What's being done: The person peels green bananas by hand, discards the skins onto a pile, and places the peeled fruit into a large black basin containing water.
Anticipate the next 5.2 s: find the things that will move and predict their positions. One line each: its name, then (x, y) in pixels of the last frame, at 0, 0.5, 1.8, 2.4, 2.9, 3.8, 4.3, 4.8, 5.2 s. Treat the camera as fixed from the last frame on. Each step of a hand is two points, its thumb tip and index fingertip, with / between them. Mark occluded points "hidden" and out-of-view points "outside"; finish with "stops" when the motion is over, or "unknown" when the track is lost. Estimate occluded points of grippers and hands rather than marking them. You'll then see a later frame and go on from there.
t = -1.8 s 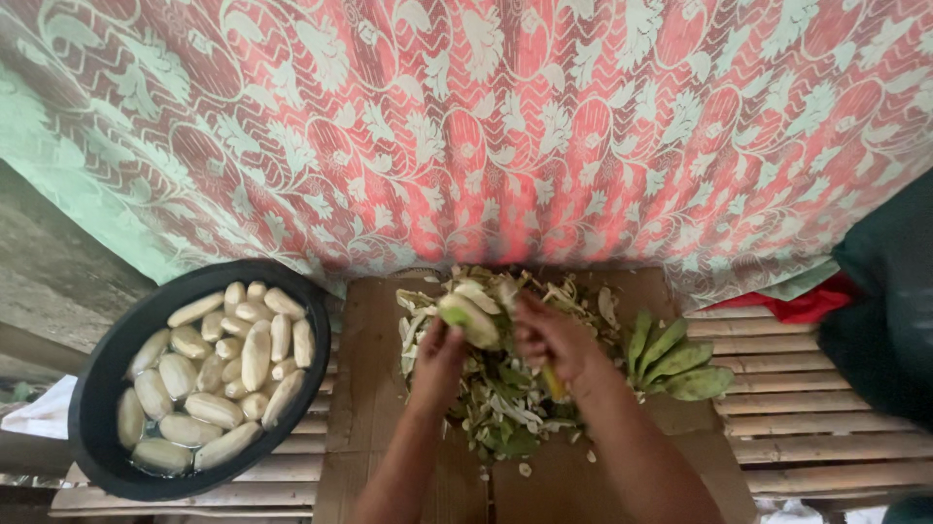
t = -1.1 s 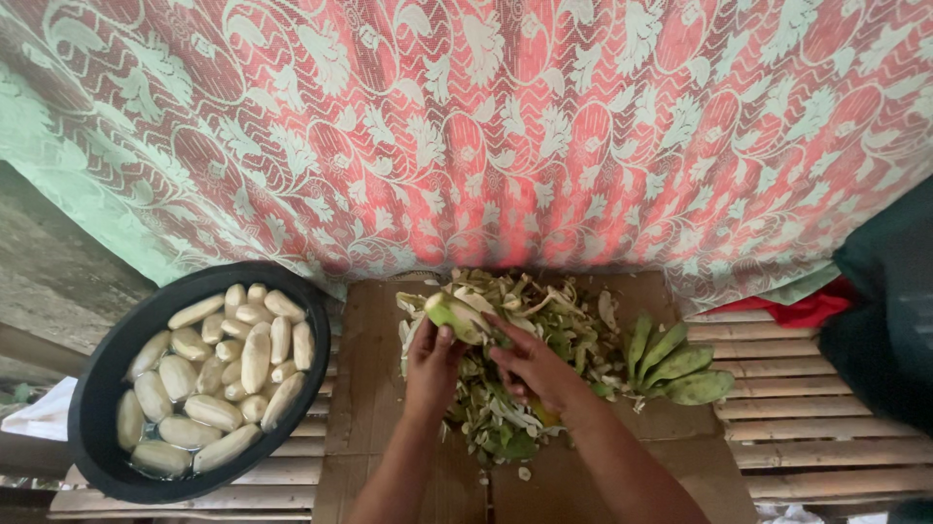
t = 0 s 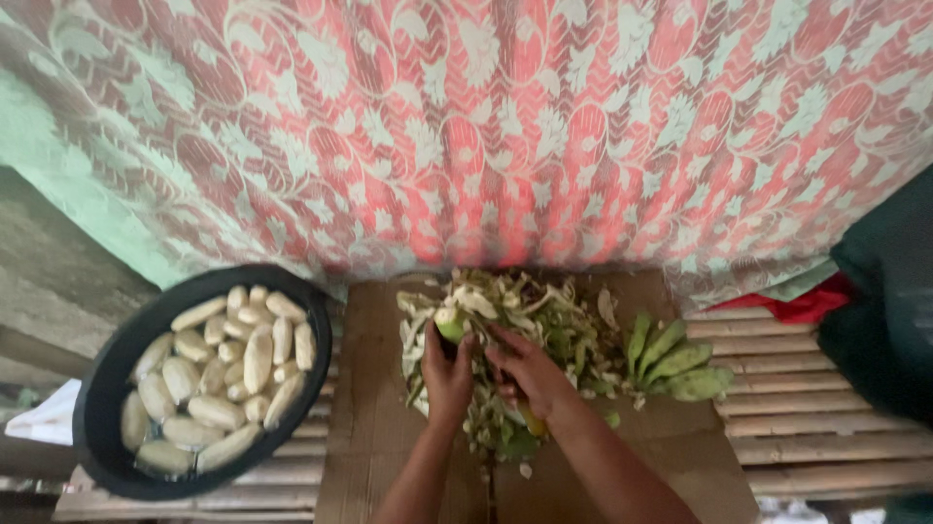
yellow-handled knife: (509, 373) (526, 358) (541, 347) (497, 363) (500, 371) (527, 364) (512, 361) (515, 365) (520, 357)
left hand: (468, 335)/(449, 313) (462, 331)/(454, 305) (462, 337)/(458, 308) (446, 331)/(436, 309) (456, 335)/(430, 306) (447, 332)/(443, 307) (465, 337)/(458, 309) (469, 344)/(458, 311) (469, 332)/(452, 303)
right hand: (490, 348)/(486, 324) (504, 339)/(499, 313) (521, 315)/(522, 299) (478, 365)/(474, 317) (484, 355)/(477, 320) (508, 338)/(504, 307) (489, 343)/(486, 308) (489, 339)/(478, 315) (497, 324)/(486, 304)

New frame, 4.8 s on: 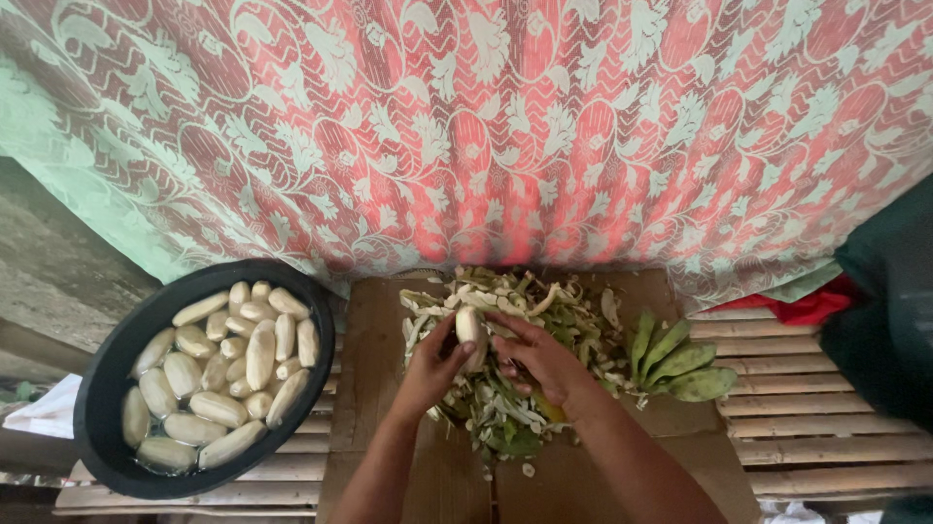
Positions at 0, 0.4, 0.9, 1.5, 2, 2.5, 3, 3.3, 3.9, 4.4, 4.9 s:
left hand: (473, 344)/(462, 311) (473, 332)/(456, 302) (473, 330)/(463, 305) (477, 339)/(460, 309) (464, 336)/(462, 302) (455, 321)/(454, 309) (456, 322)/(460, 306) (460, 325)/(459, 306) (465, 334)/(457, 309) (464, 324)/(456, 300) (480, 343)/(460, 300)
right hand: (494, 339)/(483, 315) (501, 325)/(490, 304) (494, 351)/(491, 313) (503, 346)/(492, 319) (506, 349)/(493, 324) (493, 360)/(495, 318) (505, 355)/(500, 326) (506, 361)/(503, 327) (504, 355)/(497, 325) (503, 352)/(491, 326) (509, 348)/(498, 326)

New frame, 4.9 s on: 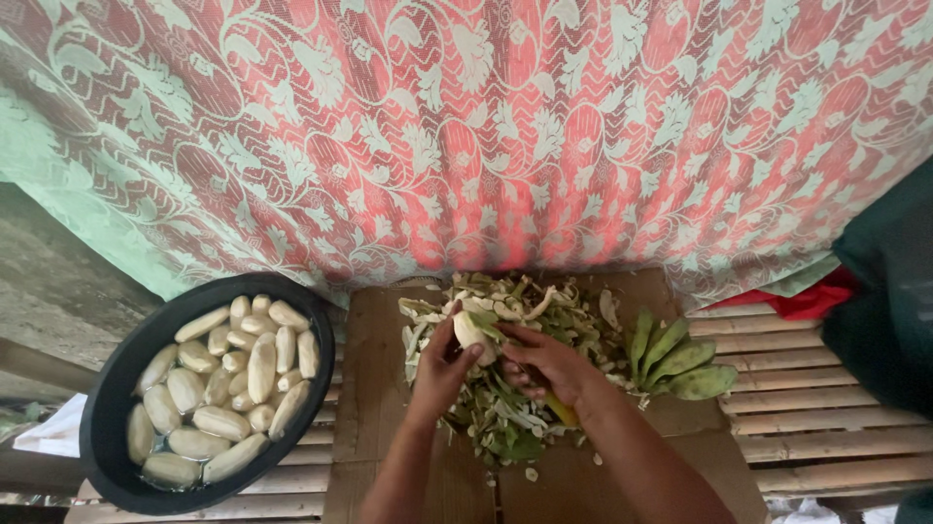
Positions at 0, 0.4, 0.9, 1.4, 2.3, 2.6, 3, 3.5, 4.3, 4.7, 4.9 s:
green banana: (475, 332) (468, 327) (473, 335) (450, 320) (467, 332) (464, 322) (467, 331) (470, 334) (463, 321) (473, 328) (473, 327)
yellow-handled knife: (531, 371) (535, 366) (527, 375) (513, 366) (510, 355) (512, 361) (521, 374) (530, 378) (522, 372) stops
left hand: (478, 344)/(458, 303) (466, 332)/(462, 305) (477, 345)/(468, 312) (438, 329)/(435, 304) (454, 330)/(460, 326) (455, 328)/(457, 316) (465, 335)/(455, 312) (478, 343)/(467, 317) (472, 334)/(457, 301) (486, 345)/(465, 298) (484, 347)/(467, 303)
right hand: (507, 348)/(496, 327) (511, 339)/(509, 316) (503, 338)/(504, 321) (492, 349)/(485, 321) (490, 358)/(485, 319) (493, 366)/(489, 323) (501, 356)/(492, 328) (503, 367)/(494, 332) (500, 350)/(492, 323) (499, 353)/(492, 323) (503, 345)/(499, 322)

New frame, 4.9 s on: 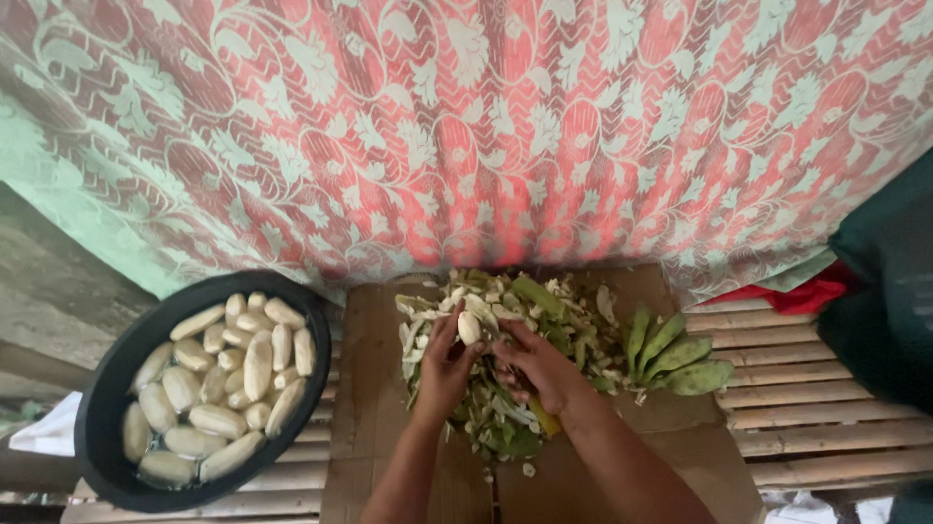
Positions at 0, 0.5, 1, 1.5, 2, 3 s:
green banana: (469, 327) (458, 323) (457, 334) (432, 326) (446, 331) (454, 333)
yellow-handled knife: (518, 376) (516, 372) (513, 379) (531, 362) (498, 366) (507, 386)
left hand: (481, 347)/(464, 303) (459, 331)/(449, 304) (466, 345)/(449, 313) (425, 336)/(420, 312) (442, 340)/(432, 319) (445, 342)/(445, 325)
right hand: (500, 345)/(496, 322) (500, 348)/(494, 318) (491, 352)/(485, 334) (499, 334)/(509, 307) (485, 364)/(486, 323) (498, 360)/(492, 333)

